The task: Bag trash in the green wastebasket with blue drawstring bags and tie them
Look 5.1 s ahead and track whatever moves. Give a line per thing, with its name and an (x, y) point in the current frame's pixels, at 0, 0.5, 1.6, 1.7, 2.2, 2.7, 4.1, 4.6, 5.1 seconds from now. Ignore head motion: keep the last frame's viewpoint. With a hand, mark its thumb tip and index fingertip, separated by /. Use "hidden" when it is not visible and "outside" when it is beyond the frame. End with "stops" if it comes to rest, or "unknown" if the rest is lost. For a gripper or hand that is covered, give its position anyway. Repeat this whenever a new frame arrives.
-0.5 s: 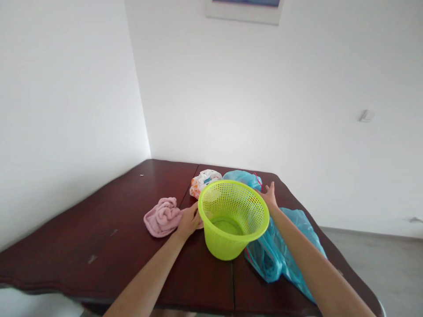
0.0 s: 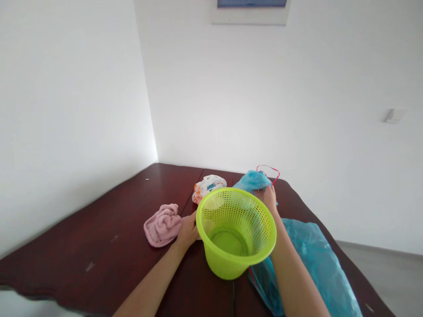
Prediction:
blue drawstring trash bag: (250, 184) (254, 179) (241, 183) (240, 183) (234, 182) (233, 182) (233, 182) (239, 185) (237, 186)

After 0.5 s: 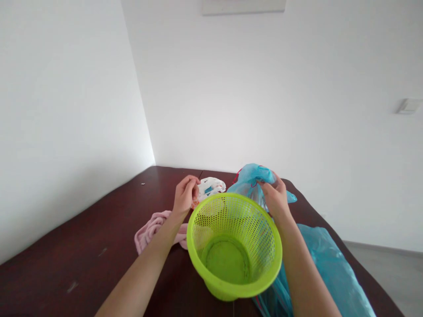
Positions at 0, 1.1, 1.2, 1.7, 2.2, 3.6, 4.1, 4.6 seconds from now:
blue drawstring trash bag: (254, 183) (240, 187) (239, 187) (232, 186) (231, 186) (231, 186) (238, 189) (235, 191)
left hand: (196, 180)/(198, 187) (236, 190)/(236, 186) (232, 190)/(235, 184) (215, 180)/(214, 175) (226, 180)/(223, 181) (205, 168)/(206, 172) (225, 185)/(222, 185) (220, 192)/(221, 194)
right hand: (259, 182)/(260, 170) (238, 186)/(238, 183) (238, 185)/(239, 186) (250, 179)/(253, 184) (244, 182)/(249, 186) (257, 180)/(264, 184) (259, 179)/(262, 182) (246, 181)/(252, 185)

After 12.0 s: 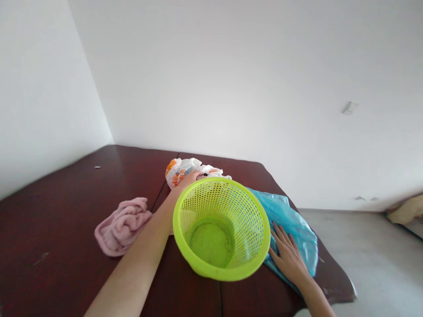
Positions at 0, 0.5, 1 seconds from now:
right hand: (268, 245)/(266, 226) (263, 237)/(264, 221) (269, 233)/(264, 222)

